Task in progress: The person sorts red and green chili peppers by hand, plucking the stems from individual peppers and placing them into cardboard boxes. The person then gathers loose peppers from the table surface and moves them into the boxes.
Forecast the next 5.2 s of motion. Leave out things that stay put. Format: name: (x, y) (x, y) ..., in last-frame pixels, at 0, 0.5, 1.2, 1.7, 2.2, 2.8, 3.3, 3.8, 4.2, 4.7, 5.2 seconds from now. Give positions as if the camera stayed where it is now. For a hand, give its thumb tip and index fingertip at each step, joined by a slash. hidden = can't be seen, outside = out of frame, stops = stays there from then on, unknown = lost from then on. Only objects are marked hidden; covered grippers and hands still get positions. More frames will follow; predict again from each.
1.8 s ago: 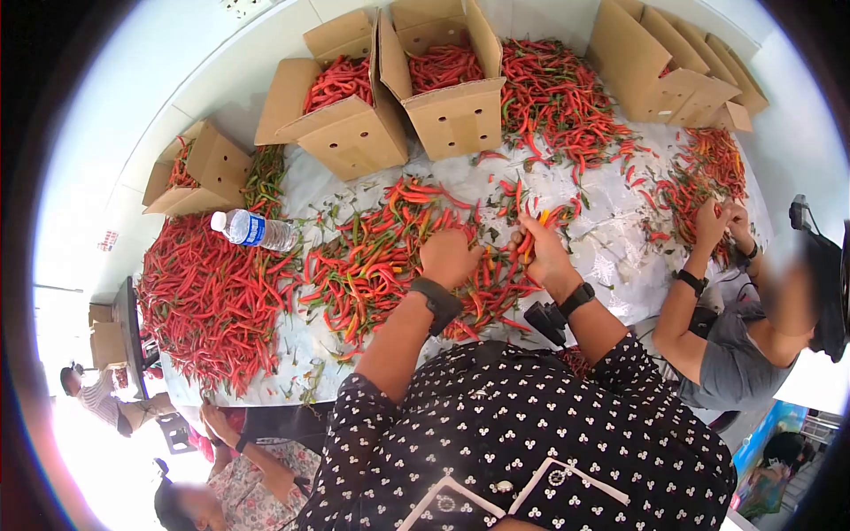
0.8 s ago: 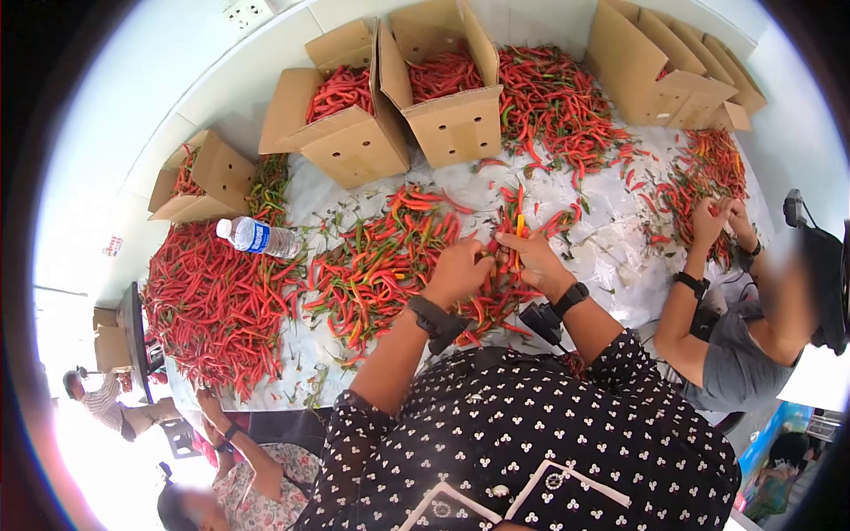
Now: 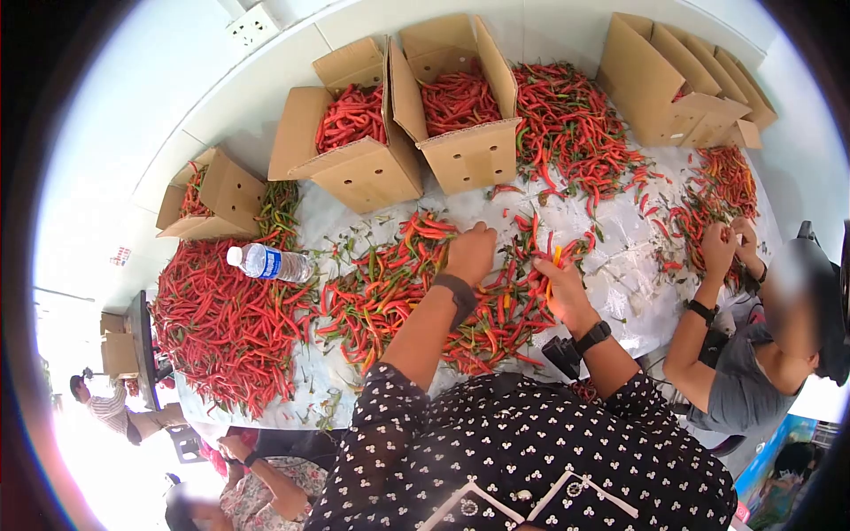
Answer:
bunch of red and yellow chili peppers: (551, 260) (519, 265) (532, 268) (510, 263) (505, 268) (507, 281) (503, 285) (511, 281) (500, 283) (363, 122) (323, 136)
left hand: (489, 245)/(489, 240) (499, 257)/(491, 255) (434, 250)/(432, 233) (464, 257)/(467, 252) (486, 307)/(485, 266) (480, 285)/(481, 286) (474, 287)/(477, 287) (472, 294)/(480, 295) (480, 311)/(479, 308) (401, 358)/(400, 354) (363, 444)/(355, 440)
right hand: (536, 262)/(533, 263) (503, 274)/(499, 272) (525, 256)/(522, 259) (498, 258)/(498, 261) (490, 281)/(488, 274) (494, 299)/(496, 293) (493, 305)/(497, 297) (504, 277)/(493, 270) (489, 285)/(485, 279) (326, 123)/(338, 131) (480, 131)/(484, 133)

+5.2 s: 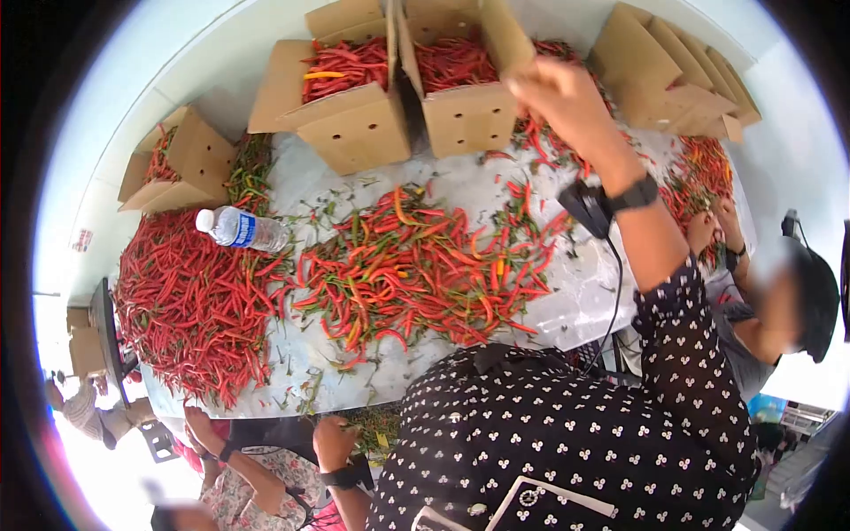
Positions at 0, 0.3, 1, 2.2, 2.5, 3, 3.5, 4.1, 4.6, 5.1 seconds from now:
bunch of red chili peppers: hidden hidden (499, 246) (507, 242) (503, 244) (552, 244) (523, 295) (492, 272) (483, 269) (506, 257)
left hand: (349, 427)/(341, 423) (360, 364)/(352, 368) (480, 240)/(479, 240) (477, 247)/(474, 237) (492, 253)/(488, 244) (477, 286)/(479, 280) (463, 305)/(471, 284) (455, 297)/(453, 289) (465, 275)/(465, 269) (450, 256)/(442, 256)
right hand: (511, 85)/(511, 89) (557, 227)/(559, 225) (503, 252)/(500, 244) (510, 250)/(508, 237) (505, 252)/(505, 240) (546, 227)/(540, 234) (521, 304)/(525, 292) (496, 282)/(498, 270) (487, 280)/(488, 267) (495, 275)/(495, 273)

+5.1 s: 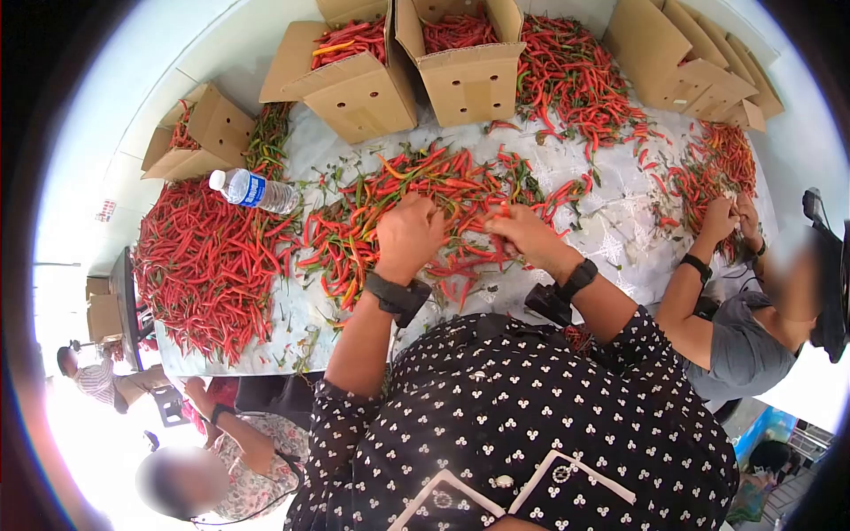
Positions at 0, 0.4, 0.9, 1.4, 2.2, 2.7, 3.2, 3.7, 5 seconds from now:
bunch of red chili peppers: (501, 220) (524, 236) (546, 230) (569, 229) (527, 237) (518, 238) (569, 218) (568, 206) (545, 231)
left hand: (441, 215)/(434, 215) (455, 267)/(451, 258) (459, 250)/(453, 241) (469, 297)/(458, 287) (465, 261)/(460, 255) (498, 246)/(492, 242) (461, 250)/(461, 241) (465, 249)/(464, 241) (421, 187)/(414, 180)
right hand: (488, 237)/(489, 236) (510, 223)/(508, 227) (532, 224)/(531, 223) (568, 204)/(564, 213) (521, 252)/(528, 238) (498, 254)/(513, 249) (564, 224)/(566, 224) (559, 216)/(559, 209) (540, 208)/(534, 212)

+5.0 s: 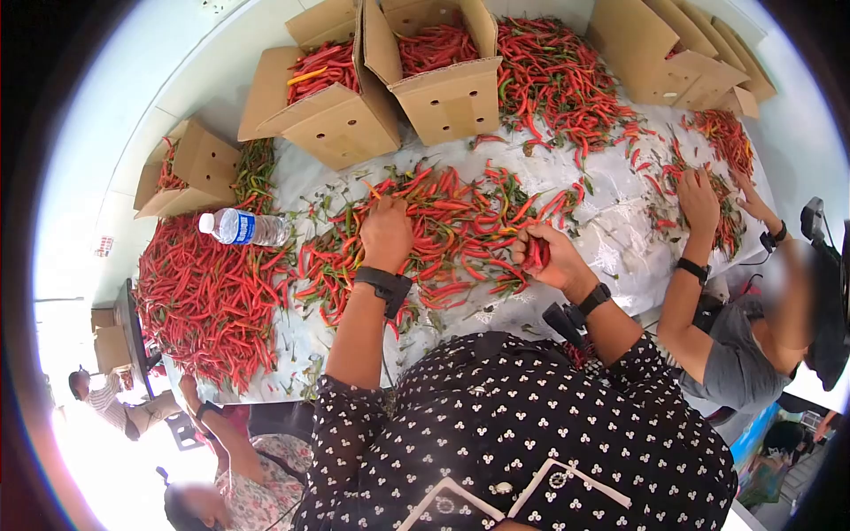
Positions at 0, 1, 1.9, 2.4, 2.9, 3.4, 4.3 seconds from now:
bunch of red chili peppers: (537, 251) (518, 234) (535, 237) (495, 247) (502, 243) (516, 236) (509, 242)
left hand: (409, 214)/(401, 207) (427, 231)/(433, 227) (448, 264)/(430, 261) (440, 252)/(441, 236) (458, 245)/(461, 238) (461, 249)/(457, 249) (453, 232)/(469, 232)
right hand: (530, 227)/(524, 231) (503, 217)/(501, 224) (520, 244)/(523, 242) (476, 249)/(476, 246) (480, 259)/(480, 253) (497, 239)/(498, 239) (496, 230)/(496, 237)

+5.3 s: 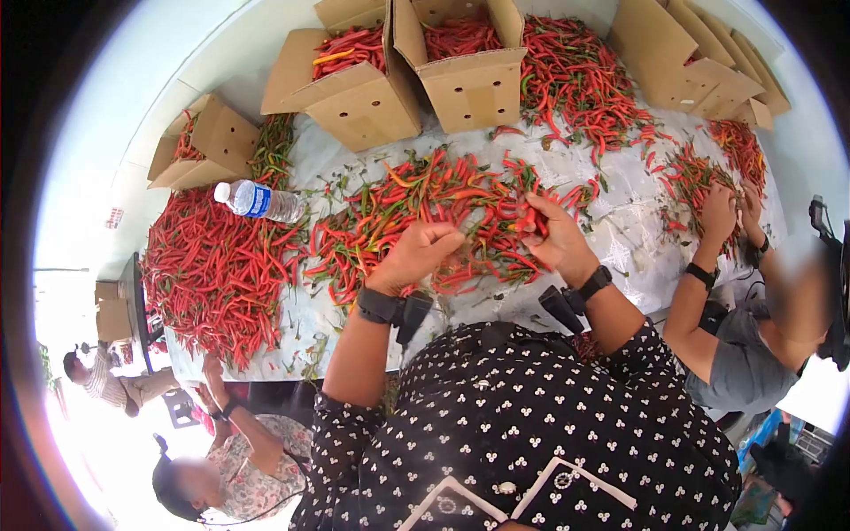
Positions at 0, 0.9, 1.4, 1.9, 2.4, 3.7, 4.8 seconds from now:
bunch of red chili peppers: (534, 219) (505, 246) (499, 251) (528, 241) (506, 238) (513, 241) (490, 225)
left hand: (459, 241)/(463, 244) (474, 269)/(468, 266) (472, 248)/(470, 245) (439, 200)/(422, 218) (468, 210)/(468, 221) (487, 248)/(473, 248) (461, 209)/(462, 214)
right hand: (533, 194)/(530, 206) (492, 239)/(489, 235) (486, 267)/(492, 265) (515, 228)/(514, 230) (486, 226)/(488, 224) (499, 223)/(498, 215) (472, 211)/(473, 207)

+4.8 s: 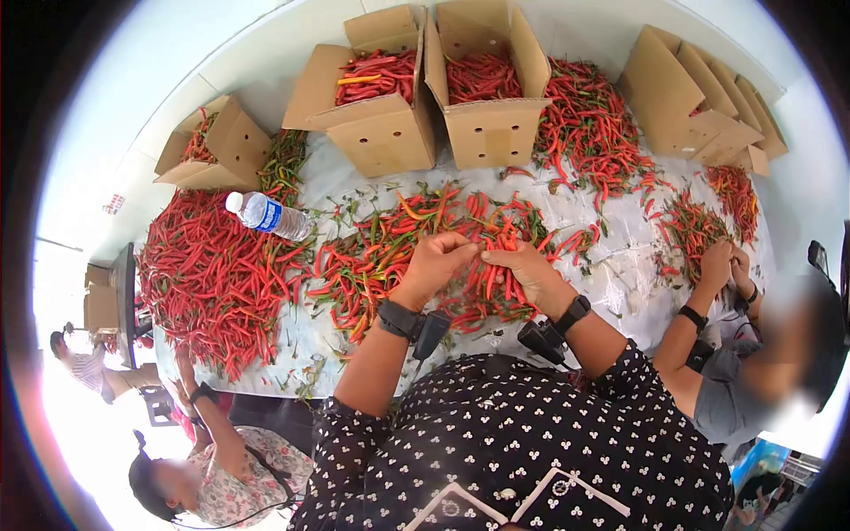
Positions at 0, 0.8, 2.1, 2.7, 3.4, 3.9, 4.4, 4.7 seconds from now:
bunch of red chili peppers: (499, 265) (370, 62) hidden hidden hidden hidden hidden hidden
small bunch of red chili peppers: hidden hidden (493, 233) (498, 241) (511, 270) (529, 276) (520, 260) (510, 269)
left hand: (473, 248)/(474, 253) (444, 226)/(446, 220) (482, 242)/(478, 242) (480, 243)/(479, 250) (496, 268)/(492, 266) (472, 224)/(469, 218) (479, 246)/(473, 240) (482, 277)/(481, 269)
right hand: (484, 252)/(484, 247) (335, 45)/(348, 49) (498, 236)/(492, 236) (501, 248)/(499, 249) (501, 279)/(503, 277) (524, 260)/(522, 264) (516, 250)/(515, 253) (500, 271)/(501, 273)

